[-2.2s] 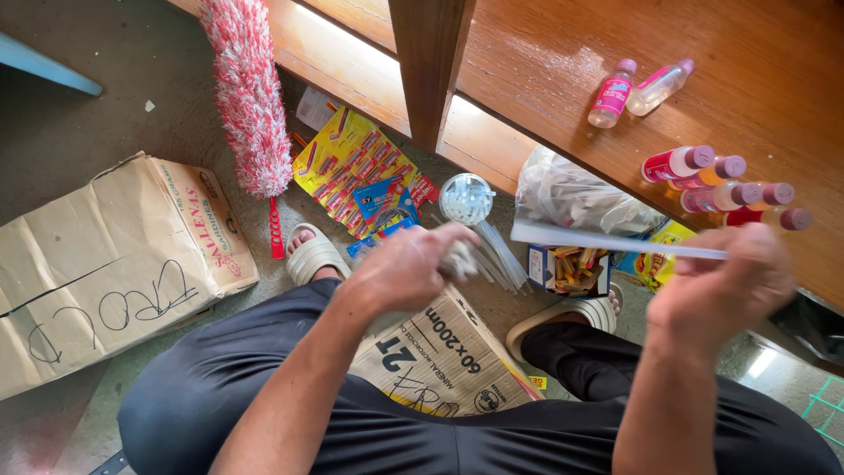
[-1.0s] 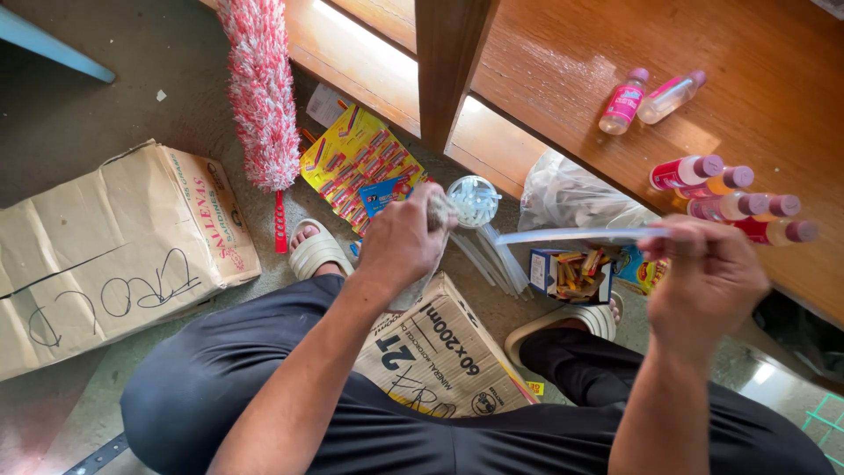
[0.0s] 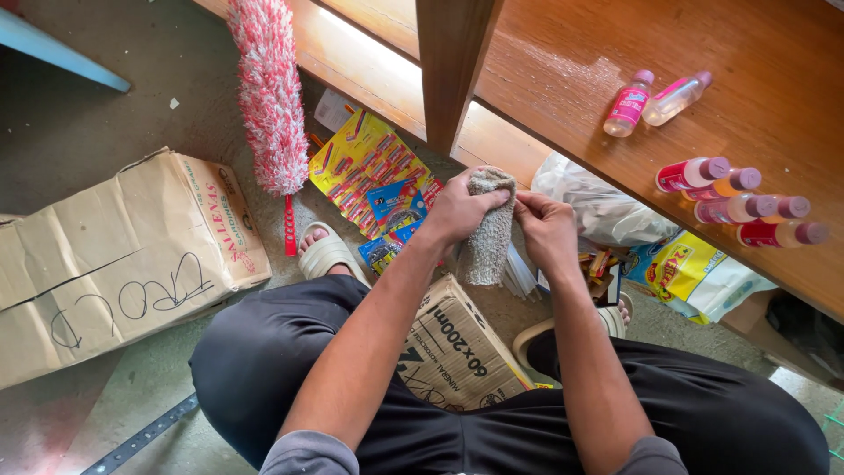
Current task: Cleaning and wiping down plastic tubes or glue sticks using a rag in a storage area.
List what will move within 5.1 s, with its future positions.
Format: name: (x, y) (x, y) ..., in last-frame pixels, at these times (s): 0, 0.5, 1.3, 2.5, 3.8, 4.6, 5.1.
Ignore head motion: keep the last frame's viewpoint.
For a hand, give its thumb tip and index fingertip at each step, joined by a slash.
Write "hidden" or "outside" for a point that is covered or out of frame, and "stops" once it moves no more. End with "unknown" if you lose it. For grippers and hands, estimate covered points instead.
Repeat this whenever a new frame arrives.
grey-beige rag: (488, 227) (475, 220) (451, 237) (458, 234) (458, 229) (431, 264) (397, 337)
translucent glue stick: (506, 184) (500, 177) (511, 169) (510, 167) (500, 187) hidden hidden
bunch of translucent glue sticks: (517, 270) (517, 270) (517, 270) (517, 270) (517, 270) (492, 259) (470, 237)
left hand: (505, 192)/(505, 180) (486, 174)/(478, 167) (471, 198)/(456, 178) (476, 199)/(460, 177) (479, 195)/(463, 175) (465, 224)/(444, 214) (450, 325)/(462, 297)
right hand: (515, 201)/(512, 191) (520, 200)/(515, 194) (486, 224)/(487, 197) (494, 216)/(498, 194) (516, 177)/(513, 177) (493, 262)/(499, 268) (472, 257)/(482, 234)

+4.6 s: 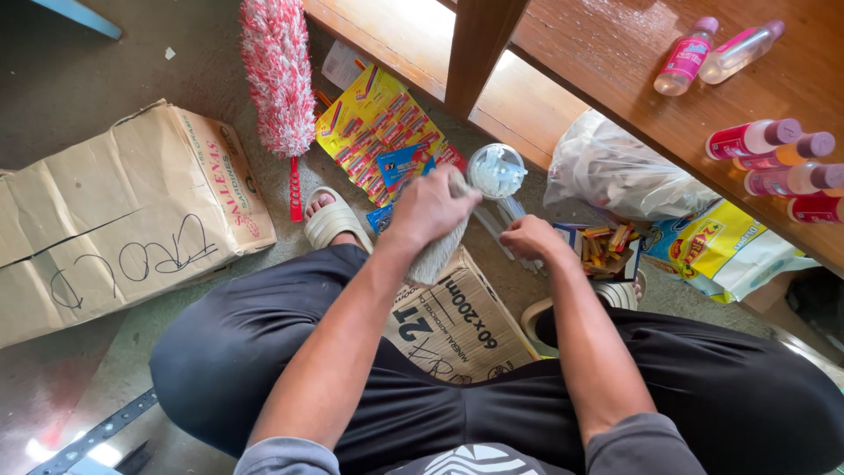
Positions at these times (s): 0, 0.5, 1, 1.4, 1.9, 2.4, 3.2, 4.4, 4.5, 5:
grey-beige rag: (442, 237) (402, 312) (409, 314) (412, 316) (410, 311) (412, 310) (465, 286) (456, 217) (460, 213) (434, 204)
bunch of translucent glue sticks: (501, 235) (478, 211) (472, 204) (468, 208) (471, 205) (452, 192) (541, 273) (494, 230) (481, 235) (481, 248)
left hand: (480, 196)/(457, 185) (456, 302)/(470, 273) (464, 297)/(471, 272) (465, 296)/(469, 278) (464, 294)/(468, 275) (466, 292)/(473, 278) (481, 250)/(484, 256) (462, 222)/(468, 203) (467, 216)/(467, 197) (441, 197)/(428, 178)
right hand: (503, 237)/(508, 244) (479, 232)/(491, 208) (476, 219)/(485, 202) (475, 220)/(483, 207) (475, 221)/(483, 210) (456, 205)/(463, 196) (536, 238)/(517, 226) (486, 246)/(474, 243) (483, 253)/(476, 248) (469, 268)/(463, 267)

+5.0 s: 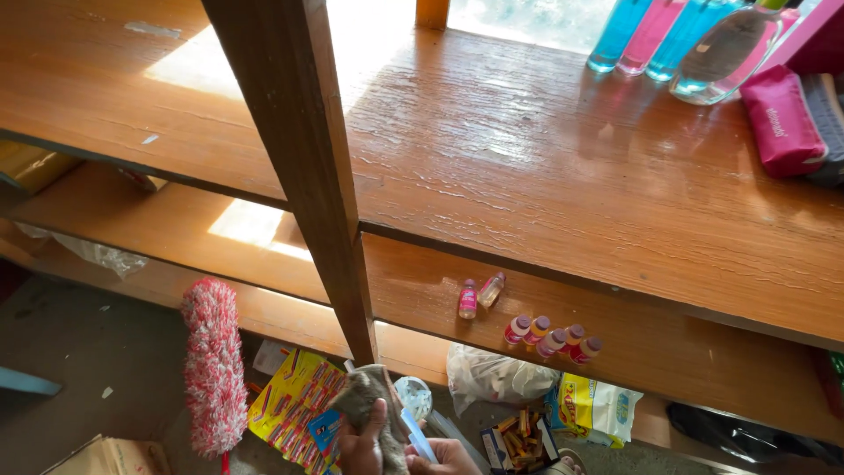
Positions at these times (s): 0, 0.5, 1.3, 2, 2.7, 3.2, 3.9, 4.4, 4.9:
grey-beige rag: (372, 409) (355, 411) (388, 421) (441, 446) (418, 430) (382, 421) (408, 425) (391, 406) (401, 397)
bunch of translucent glue sticks: (417, 435) (418, 446) (423, 447) (485, 420) (502, 413) (489, 427) (488, 423) (501, 418) (465, 422)
translucent glue stick: hidden hidden hidden hidden (462, 407) (441, 416) (448, 421) (480, 415) (441, 415)
left hand: (376, 403)/(365, 390) (356, 396)/(357, 389) (394, 410)/(397, 400) (453, 462)/(456, 436) (432, 434)/(431, 415) (385, 410)/(389, 404) (413, 416)/(417, 403) (387, 393)/(397, 384) (410, 399)/(407, 388)
right hand: (410, 456)/(407, 458) (409, 465)/outside (414, 462)/(413, 464) (461, 414)/(453, 411) (482, 389)/(473, 389) (471, 398)/(461, 397) (475, 387)/(460, 392) (492, 383)/(481, 383) (439, 421)/(436, 420)

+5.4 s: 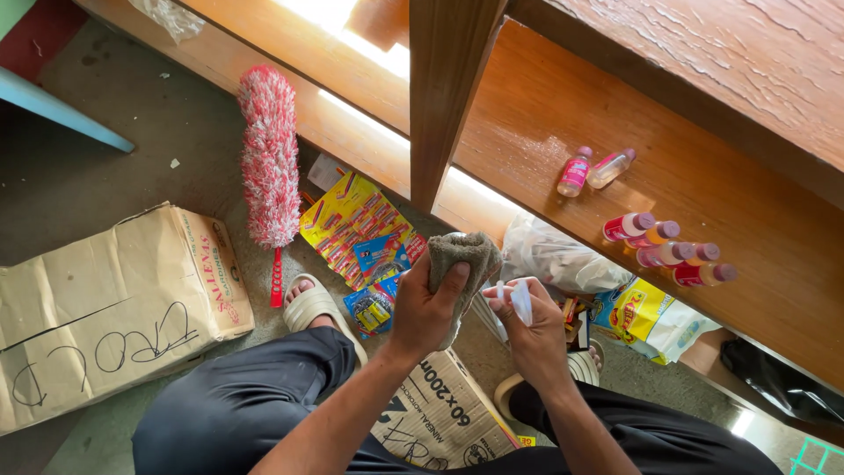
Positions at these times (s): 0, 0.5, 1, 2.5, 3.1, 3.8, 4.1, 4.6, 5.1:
grey-beige rag: (463, 268) (427, 233) (463, 231) (443, 224) (456, 231) (473, 240) (479, 253) (479, 267) (475, 265)
bunch of translucent glue sticks: (521, 303) (540, 265) (507, 238) (511, 235) (507, 235) (493, 280) (508, 272) (530, 266) (543, 269)
translucent glue stick: (493, 293) (496, 258) (485, 240) (490, 237) hidden hidden hidden hidden hidden
left hand: (466, 263)/(470, 249) (422, 221)/(430, 218) (455, 207)/(478, 212) (435, 196)/(450, 202) (452, 201)/(464, 215) (488, 227)/(469, 215) (495, 265)/(465, 234) (484, 281)/(472, 244) (491, 276)/(478, 248)
right hand: (491, 301)/(487, 295) (513, 259)/(517, 251) (487, 236)/(486, 230) (493, 243)/(493, 231) (489, 247)/(490, 232) (496, 249)/(490, 240) (497, 247)/(490, 237) (507, 249)/(503, 243) (516, 254)/(512, 248)

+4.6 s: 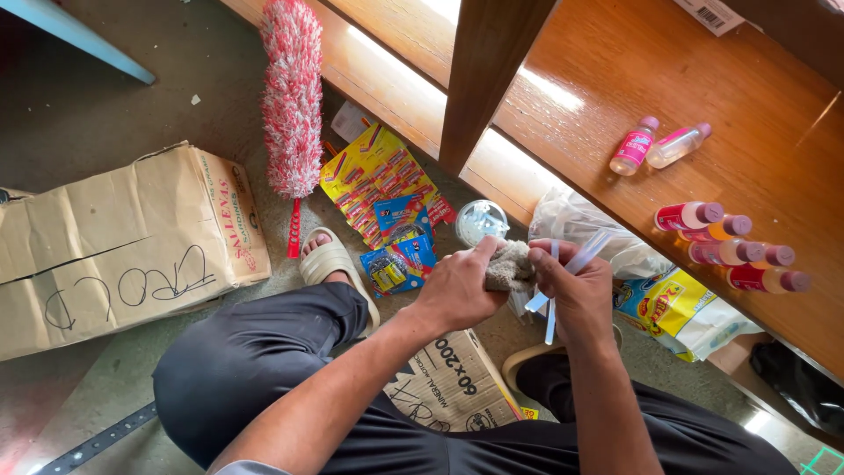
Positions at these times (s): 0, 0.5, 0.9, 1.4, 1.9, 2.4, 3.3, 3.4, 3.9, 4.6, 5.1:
grey-beige rag: (508, 269) (507, 269) (500, 288) (504, 279) (462, 249) (473, 268) (457, 253) (451, 249) (500, 256) (470, 239) (472, 237)
bunch of translucent glue sticks: (564, 274) (579, 281) (567, 281) (565, 277) (697, 290) (639, 291) (615, 306) (623, 306) (545, 300) (569, 252) (531, 229)
translucent glue stick: hidden hidden hidden hidden (602, 261) (581, 265) (574, 283) (582, 277) (557, 256) (528, 232) (504, 225)
left hand: (511, 284)/(503, 242) (523, 284)/(513, 251) (528, 311)/(520, 286) (526, 300)/(511, 284) (476, 263)/(450, 250) (513, 249)/(515, 237) (492, 219)/(480, 229) (482, 211)/(473, 219) (526, 270)/(510, 240) (499, 214)/(489, 197) (489, 221)/(484, 201)
right hand: (540, 252)/(536, 245) (551, 260)/(546, 251) (525, 283)/(520, 269) (526, 276)/(523, 268) (702, 261)/(702, 257) (666, 271)/(670, 257) (621, 288)/(615, 277) (621, 286)/(616, 276) (508, 282)/(506, 278) (533, 237)/(530, 224) (501, 227)/(501, 210)

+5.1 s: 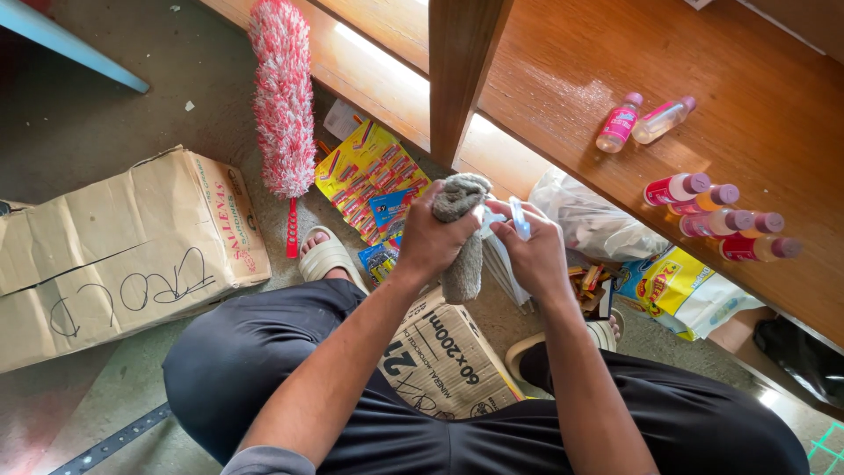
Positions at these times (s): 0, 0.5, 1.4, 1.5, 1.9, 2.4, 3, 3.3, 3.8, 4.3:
grey-beige rag: (462, 231) (440, 208) (463, 200) (463, 200) (464, 200) (461, 197) (505, 281) (483, 275) (488, 268) (488, 269)
bunch of translucent glue sticks: (520, 220) (519, 227) (513, 231) (513, 231) (512, 231) (519, 238) (564, 235) (599, 236) (571, 245) (595, 243)
translucent glue stick: (493, 218) (471, 199) hidden hidden hidden hidden hidden hidden hidden hidden
translucent glue stick: hidden hidden hidden hidden hidden hidden hidden (516, 232) (522, 234) (538, 237)
left hand: (477, 214)/(472, 195) (456, 199)/(440, 179) (478, 205)/(456, 181) (478, 204)/(456, 180) (479, 203)/(456, 180) (481, 195)/(456, 177) (520, 303)/(513, 246) (492, 287)/(484, 259) (495, 270)/(491, 243) (492, 264)/(493, 243)
right hand: (490, 220)/(490, 203) (496, 207)/(488, 195) (485, 213)/(482, 202) (485, 212)/(482, 202) (485, 213)/(481, 202) (501, 205)/(491, 202) (575, 216)/(556, 219) (622, 212)/(602, 219) (547, 221)/(539, 216) (565, 221)/(560, 218)

